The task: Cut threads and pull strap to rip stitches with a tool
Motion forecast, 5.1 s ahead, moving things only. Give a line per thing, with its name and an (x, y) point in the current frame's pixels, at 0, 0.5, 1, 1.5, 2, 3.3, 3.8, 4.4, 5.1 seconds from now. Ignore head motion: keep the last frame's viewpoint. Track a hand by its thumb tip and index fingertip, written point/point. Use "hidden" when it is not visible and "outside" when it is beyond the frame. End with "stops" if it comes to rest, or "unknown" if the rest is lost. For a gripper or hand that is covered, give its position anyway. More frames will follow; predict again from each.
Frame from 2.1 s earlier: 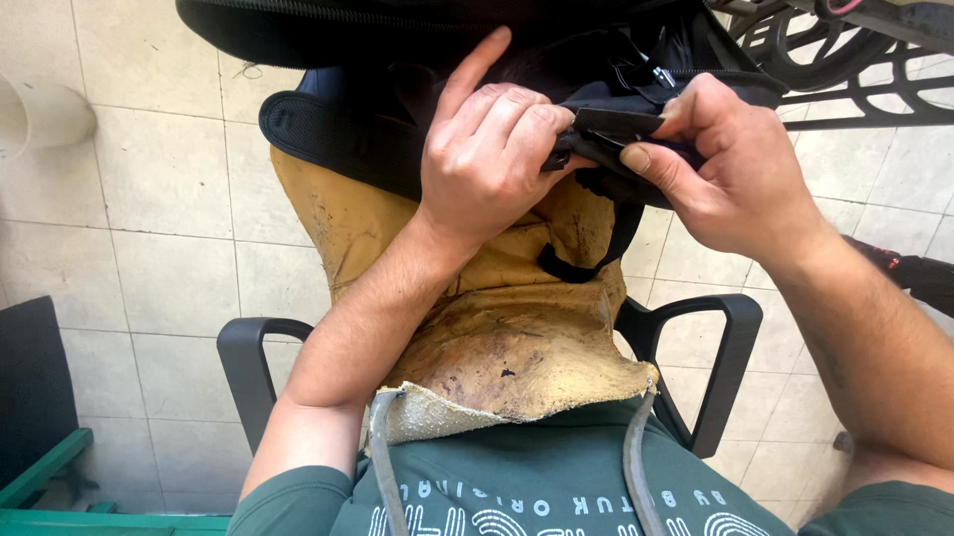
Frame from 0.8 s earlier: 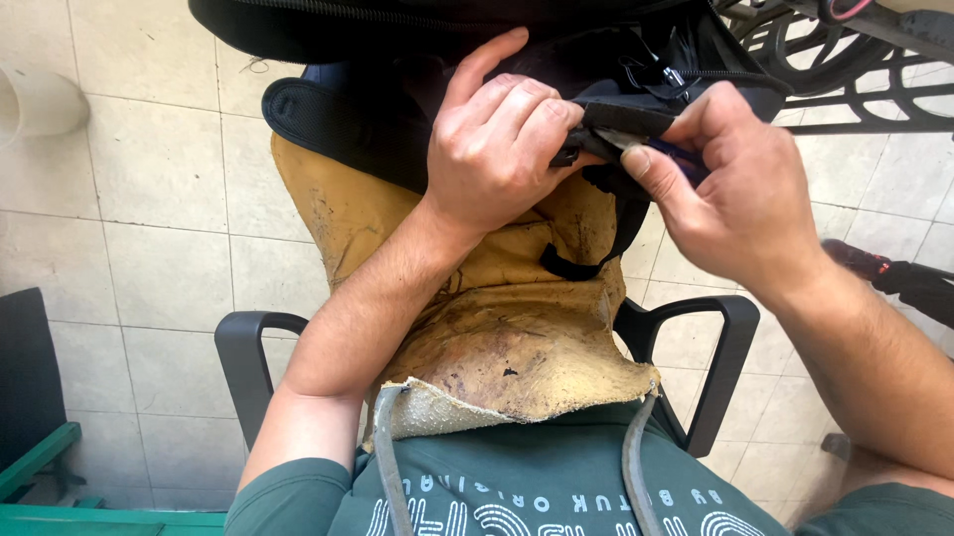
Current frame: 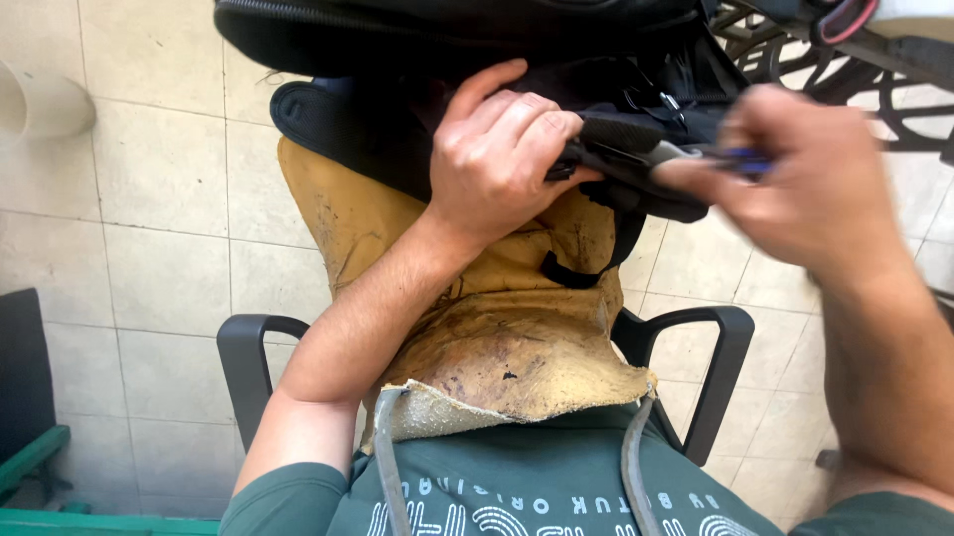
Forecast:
black backpack: (484, 60) (490, 63) (493, 68) (477, 50) (497, 58) (502, 70) (498, 81) (498, 92) (505, 104)
blue-handled thread snips: (715, 158) (648, 162) (627, 168) (737, 99) outside (559, 265) (520, 277) (488, 291) (528, 236)
gray foam strip: hidden hidden hidden (626, 199) (626, 199) (550, 226) (533, 232) (519, 237) (515, 239)
short black webbing strap: (619, 132) (630, 132) (621, 140) (683, 79) (785, 14) hidden hidden hidden hidden
left hand: (615, 168)/(572, 123) (607, 164)/(619, 121) (611, 145)/(592, 131) (597, 163)/(566, 126) (579, 189)/(544, 164) (511, 190)/(495, 185) (488, 217)/(483, 208) (452, 214)/(431, 217) (477, 243)/(468, 233)
right hand: (649, 186)/(715, 169) (664, 132)/(643, 132) (621, 169)/(648, 165) (665, 93)/(661, 122) outside (546, 239)/(547, 227) (542, 254)/(522, 228) (519, 275)/(495, 248) (535, 251)/(532, 209)

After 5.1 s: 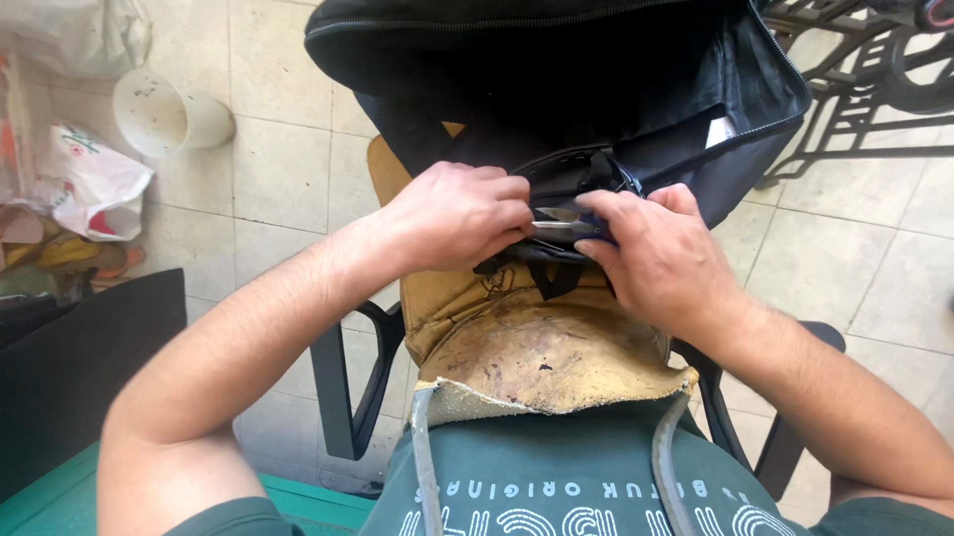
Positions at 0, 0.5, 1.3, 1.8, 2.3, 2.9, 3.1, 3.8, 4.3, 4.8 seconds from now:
black backpack: (559, 101) (551, 112) (560, 119) (559, 124) (556, 131) (556, 131) (556, 131) (550, 136) stops
blue-handled thread snips: (574, 226) (581, 246) (570, 243) (566, 237) (626, 248) (723, 278) (716, 281) (681, 262) (677, 258) (686, 255)
gray foam strip: (555, 225) (558, 233) (553, 232) (568, 241) (581, 249) (581, 249) (581, 249) (618, 242) (637, 241) (611, 233)
left hand: (525, 233)/(518, 223) (539, 220)/(527, 213) (548, 225)/(535, 214) (554, 223)/(536, 216) (462, 157)/(462, 163) (304, 245)/(300, 228) (389, 207)/(386, 188) (600, 245)/(587, 240) (626, 241)/(614, 247) (607, 236)/(609, 224)
right hand: (580, 241)/(579, 201) (577, 257)/(583, 240) (569, 254)/(577, 232) (560, 247)/(567, 228) (591, 278)/(626, 224) (679, 252)/(690, 252) (675, 266)/(702, 262) (661, 256)/(656, 241) (660, 246)/(659, 237) (669, 249)/(679, 238)

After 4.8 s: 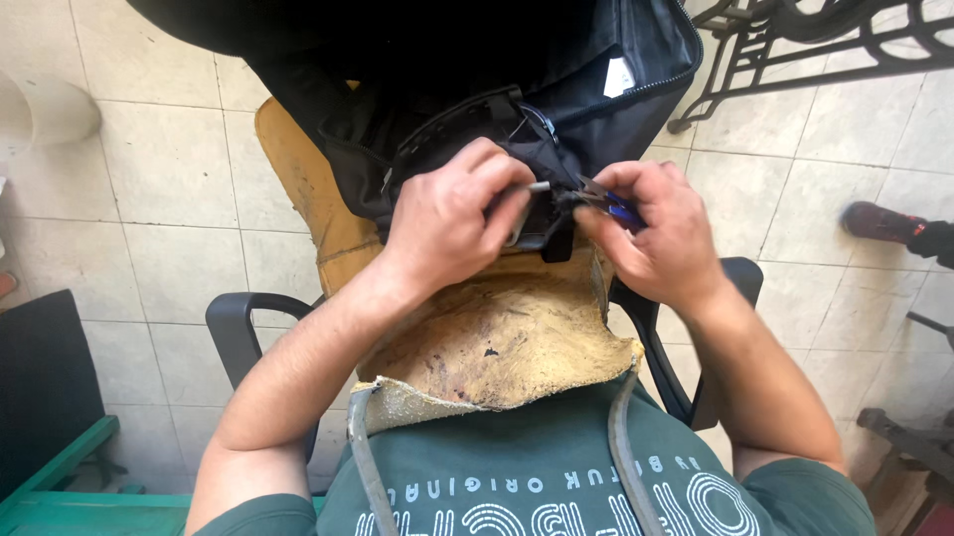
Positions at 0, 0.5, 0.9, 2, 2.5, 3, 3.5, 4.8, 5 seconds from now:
blue-handled thread snips: (611, 205) (553, 228) (574, 194) (561, 180) (564, 179) (566, 177) (581, 156) (557, 156) (572, 155)
gray foam strip: (534, 192) (532, 223) (518, 221) (518, 199) (521, 191) (533, 174) (538, 164) (523, 172) (520, 167)
left hand: (528, 195)/(529, 182) (527, 208)/(538, 194) (522, 201)/(525, 198) (513, 186)/(516, 187) (527, 180)/(523, 171) (514, 193)/(512, 191) (534, 153)/(532, 152) (483, 179)/(470, 172) (481, 167)/(472, 157)
right hand: (594, 202)/(602, 189) (555, 251)/(542, 216) (574, 212)/(570, 182) (559, 195)/(567, 166) (550, 195)/(562, 168) (578, 196)/(577, 162) (561, 191)/(566, 153) (541, 187)/(551, 157) (545, 186)/(560, 158)

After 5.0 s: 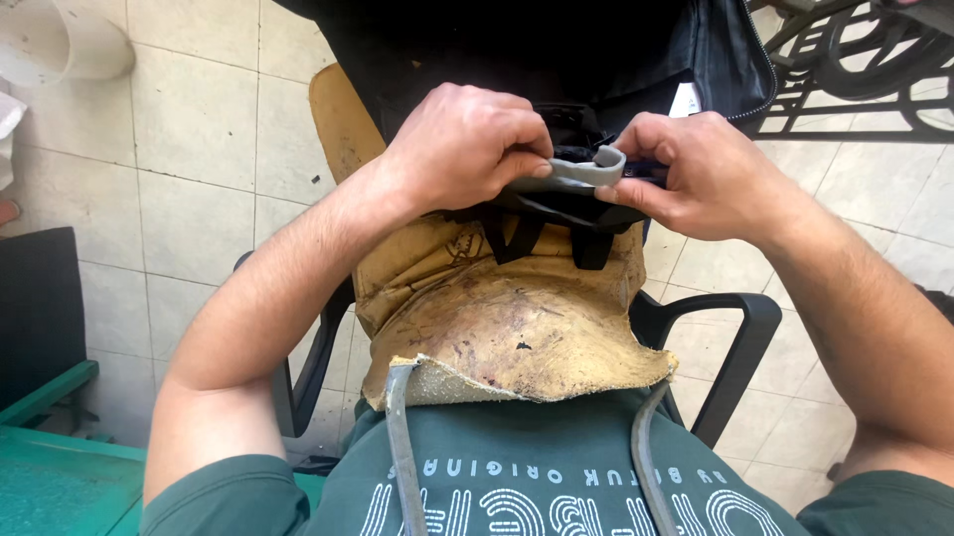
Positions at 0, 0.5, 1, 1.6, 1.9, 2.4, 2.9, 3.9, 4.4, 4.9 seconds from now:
black backpack: (537, 82) (536, 82) (527, 84) (515, 81) (514, 83) (524, 88) (527, 89) (527, 89) (541, 83) (589, 58)
blue-handled thread snips: (634, 170) hidden hidden hidden hidden hidden (766, 218) (705, 260) (673, 278) outside
gray foam strip: (587, 173) (589, 170) (579, 175) (574, 177) (559, 172) (568, 40) (197, 101) (314, 137) stops
left hand: (545, 166)/(538, 156) (546, 166)/(540, 158) (538, 165)/(532, 159) (539, 175)/(529, 166) (531, 158)/(525, 155) (513, 103)/(511, 104) (164, 120)/(157, 126) (485, 244)/(493, 214) (538, 249)/(540, 243) (565, 239)/(567, 243)
right hand: (601, 195)/(620, 171) (581, 192)/(595, 172) (546, 203)/(570, 182) (528, 200)/(559, 178) (520, 200)/(553, 179) (504, 205)/(511, 192) (715, 200)/(731, 222) (655, 230)/(668, 208) (657, 228)/(645, 245) (944, 124)/outside

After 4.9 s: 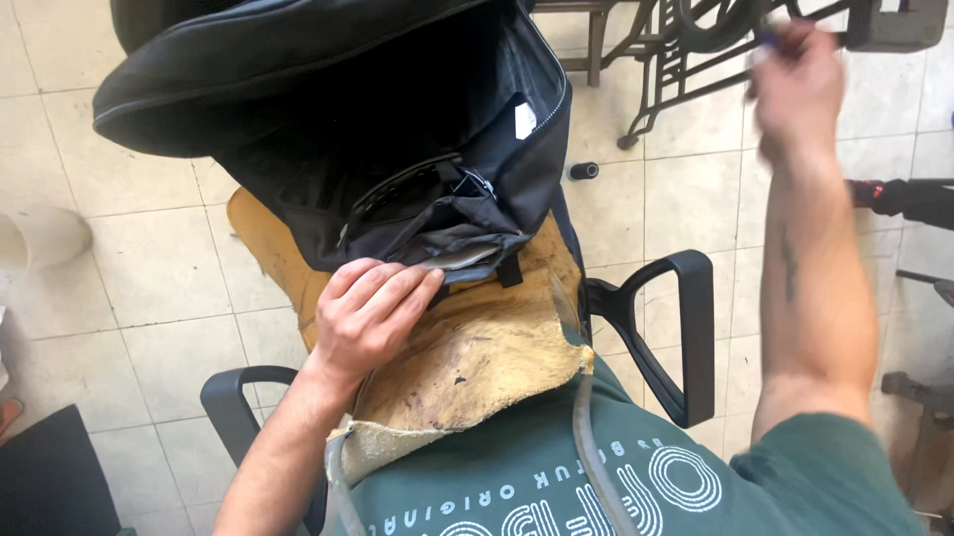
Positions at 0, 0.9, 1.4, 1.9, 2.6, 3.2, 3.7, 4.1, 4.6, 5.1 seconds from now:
black backpack: (388, 127) (378, 159) (377, 153) (379, 162) (378, 155) (378, 162) (373, 158) (378, 140) stops
left hand: (434, 274)/(437, 277) (445, 273)/(455, 271) (494, 266)/(505, 247) (498, 252)/(502, 249) (484, 247)/(493, 256) (476, 244)/(479, 237) (464, 236)/(454, 228) (451, 195)/(468, 191) (489, 214)/(474, 211) (473, 189)/(444, 101)
right hand: (754, 57)/(764, 35) (782, 27)/(797, 11) (512, 239)/(506, 233) (508, 239)/(513, 226) (535, 225)/(521, 184) (527, 236)/(532, 194) (491, 187)/(512, 158) (486, 178)/(509, 146) (494, 176)/(506, 145) (489, 190)/(506, 153)

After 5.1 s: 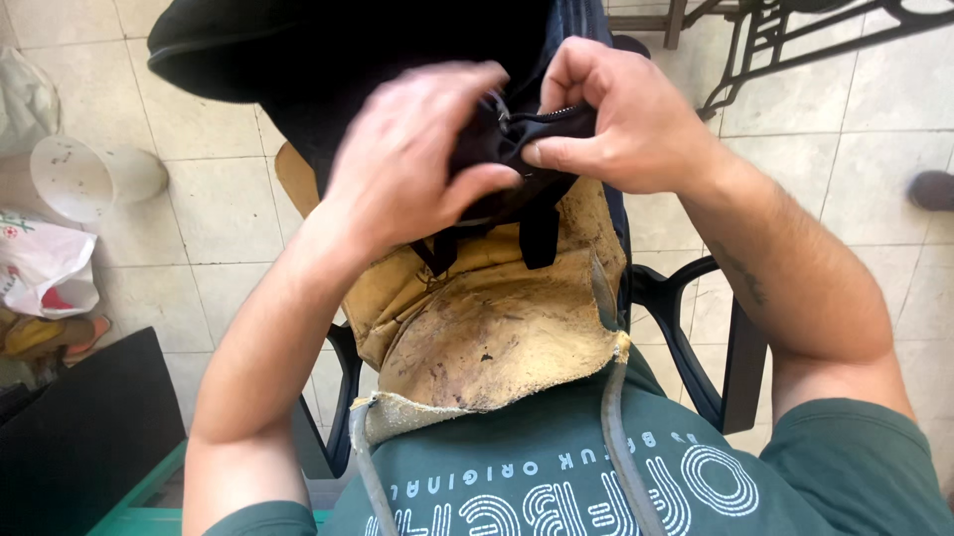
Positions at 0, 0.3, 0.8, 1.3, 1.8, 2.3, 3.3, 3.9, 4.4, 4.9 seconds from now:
black backpack: (417, 89) (418, 75) (407, 91) (405, 114) (402, 129) (414, 133) stops
blue-handled thread snips: hidden hidden hidden (864, 89) (592, 219) (540, 215) (553, 210) (539, 216) (531, 217) (541, 216)
left hand: (511, 156)/(487, 55) (522, 183)/(525, 140) (529, 187)/(501, 183) (507, 209)/(508, 206) (509, 202)/(499, 205) (516, 198)/(498, 211) (507, 206)/(495, 209) (512, 205)/(500, 209) (511, 207)/(503, 209) (514, 213)/(485, 205)
right hand: (530, 158)/(552, 118) (548, 134)/(590, 77) outside (896, 95)/(904, 68) (580, 218)/(590, 203) (545, 208)/(546, 200) (549, 198)/(555, 194) (548, 207)/(548, 203) (534, 212)/(542, 209) (544, 219)/(552, 202)

